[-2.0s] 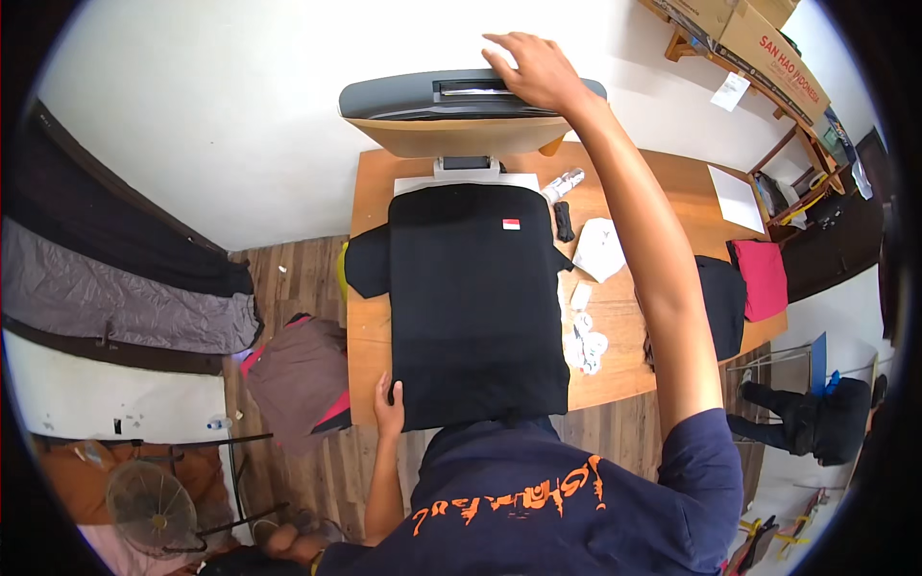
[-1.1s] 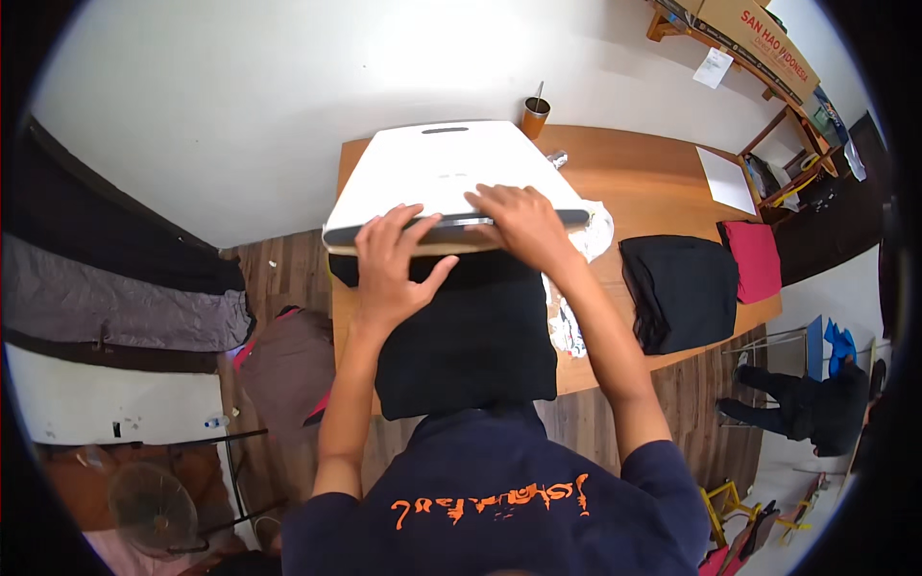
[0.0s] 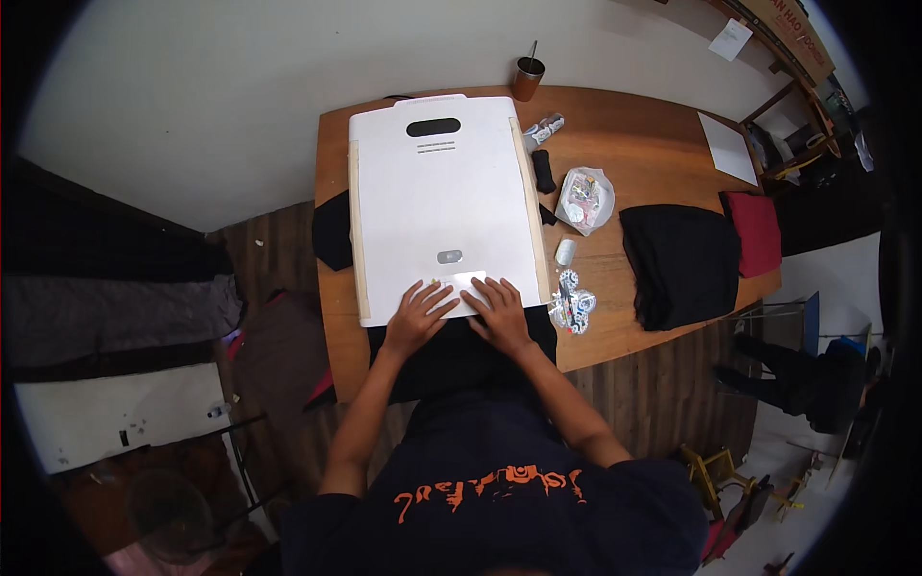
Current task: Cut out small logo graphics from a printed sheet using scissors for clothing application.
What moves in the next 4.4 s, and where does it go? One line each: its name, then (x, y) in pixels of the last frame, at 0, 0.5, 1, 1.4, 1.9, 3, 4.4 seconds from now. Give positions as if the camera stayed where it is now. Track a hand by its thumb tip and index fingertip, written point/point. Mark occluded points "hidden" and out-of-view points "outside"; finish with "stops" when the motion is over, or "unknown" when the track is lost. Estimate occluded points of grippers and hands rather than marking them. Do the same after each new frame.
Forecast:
white plastic bag of scraps: (585, 199) (585, 199) (585, 199) (585, 199) (585, 199) (584, 194) (513, 251)
black thread snips: hidden hidden hidden hidden (562, 295) (600, 228) (585, 262)
left hand: (440, 317)/(451, 297) (454, 315)/(453, 293) (452, 313)/(452, 294) (442, 307)/(442, 291) (387, 280)/(395, 284) (384, 281)/(392, 280) (395, 273)/(406, 276)
right hand: (465, 315)/(459, 291) (453, 273)/(453, 246) (507, 276)/(497, 274) (564, 329)/(558, 335) (555, 303)/(565, 294) (573, 219)/(584, 225) (564, 259)/(574, 264)

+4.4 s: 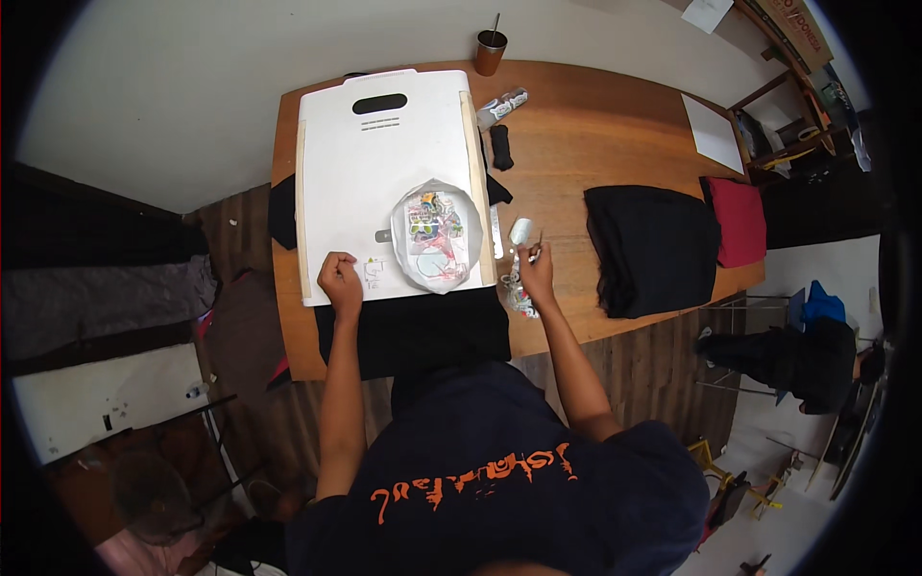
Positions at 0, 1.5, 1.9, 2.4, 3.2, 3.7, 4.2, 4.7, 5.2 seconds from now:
black thread snips: (537, 245) (536, 224) (555, 235) (523, 236) (509, 254) (549, 242) (540, 249) (534, 246) (524, 252)
film piece with round blue, yellow and black logo: (520, 230) (511, 226) (528, 233) (479, 237) (460, 281) (498, 252) (490, 261) (483, 260) (474, 275)
left hand: (333, 254)/(344, 256) (336, 255)/(347, 256) (337, 252)/(349, 254) (458, 254)/(436, 226) (441, 282)/(442, 265) (432, 244)/(427, 239) (428, 242)/(437, 232) (403, 237)/(418, 215) (458, 273)/(454, 246)
right hand: (514, 241)/(525, 247) (512, 227)/(523, 227) (525, 232)/(537, 233) (475, 239)/(503, 235) (476, 262)/(491, 264) (504, 243)/(530, 247) (496, 253)/(519, 256) (489, 251)/(515, 255) (478, 258)/(508, 262)

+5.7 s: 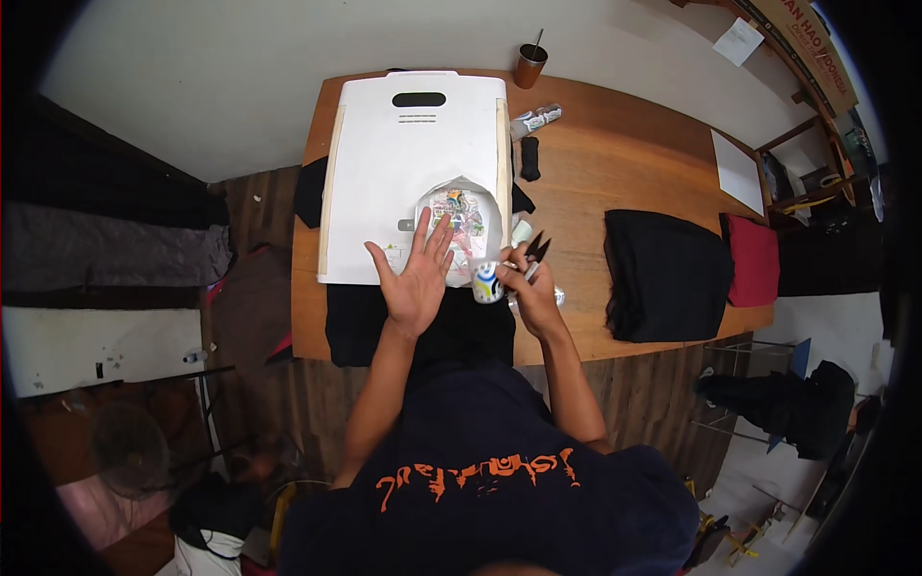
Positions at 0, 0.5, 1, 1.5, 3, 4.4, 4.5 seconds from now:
black thread snips: (534, 256) (533, 242) (522, 261) (525, 258) (519, 252) (507, 267) (509, 266)
film piece with round blue, yellow and black logo: (488, 282) (486, 256) (476, 279) (469, 275) (454, 274) (453, 284) (453, 283)
left hand: (361, 238)/(427, 205) (453, 254)/(448, 216) (460, 277)/(458, 258) (463, 277)/(466, 254) (447, 276)/(444, 241) (448, 287)/(446, 251) (447, 285)/(444, 248)
right hand: (492, 266)/(517, 269) (495, 242)/(515, 253) (481, 264)/(507, 273) (482, 258)/(499, 268) (492, 264)/(479, 239) (471, 266)/(469, 257) (475, 265)/(471, 256)

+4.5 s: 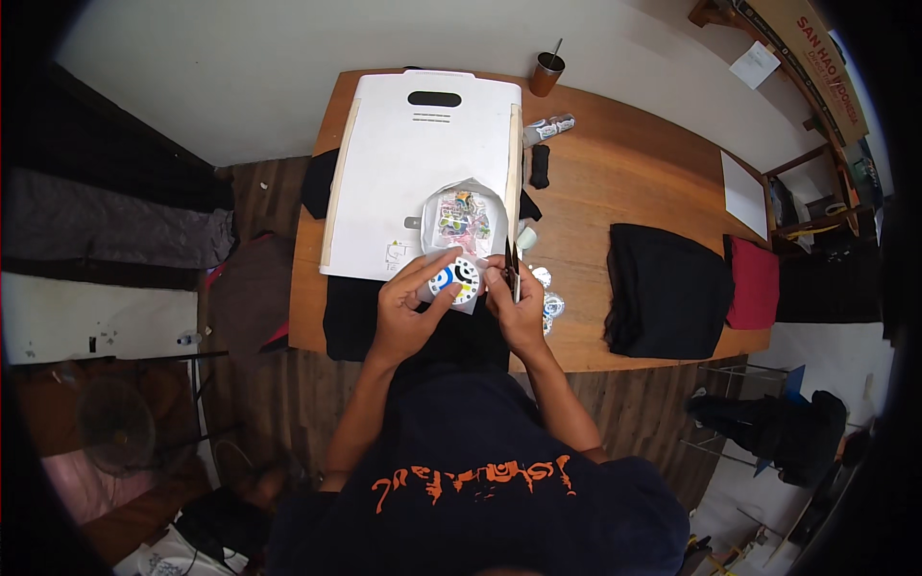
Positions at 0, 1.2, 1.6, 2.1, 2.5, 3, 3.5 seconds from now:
white plastic bag of scraps: (465, 226) (465, 226) (465, 226) (465, 226) (460, 232) (444, 232) (444, 232)
black thread snips: (513, 269) (496, 264) (498, 253) (499, 250) (512, 229) (506, 243) (521, 238)
film piece with round blue, yellow and black logo: (457, 282) (443, 240) (432, 239) (448, 261) (420, 251) (430, 254) (433, 255)
left hand: (450, 284)/(450, 247) (442, 238)/(430, 206) (433, 237)/(423, 206) (443, 258)/(442, 222) (418, 248)/(412, 215) (429, 253)/(423, 218) (430, 259)/(424, 225)
right hand: (480, 266)/(476, 257) (453, 264)/(464, 253) (475, 252)/(478, 250) (476, 248)/(468, 244) (489, 232)/(511, 214) (491, 250)/(499, 226) (501, 240)/(504, 247)

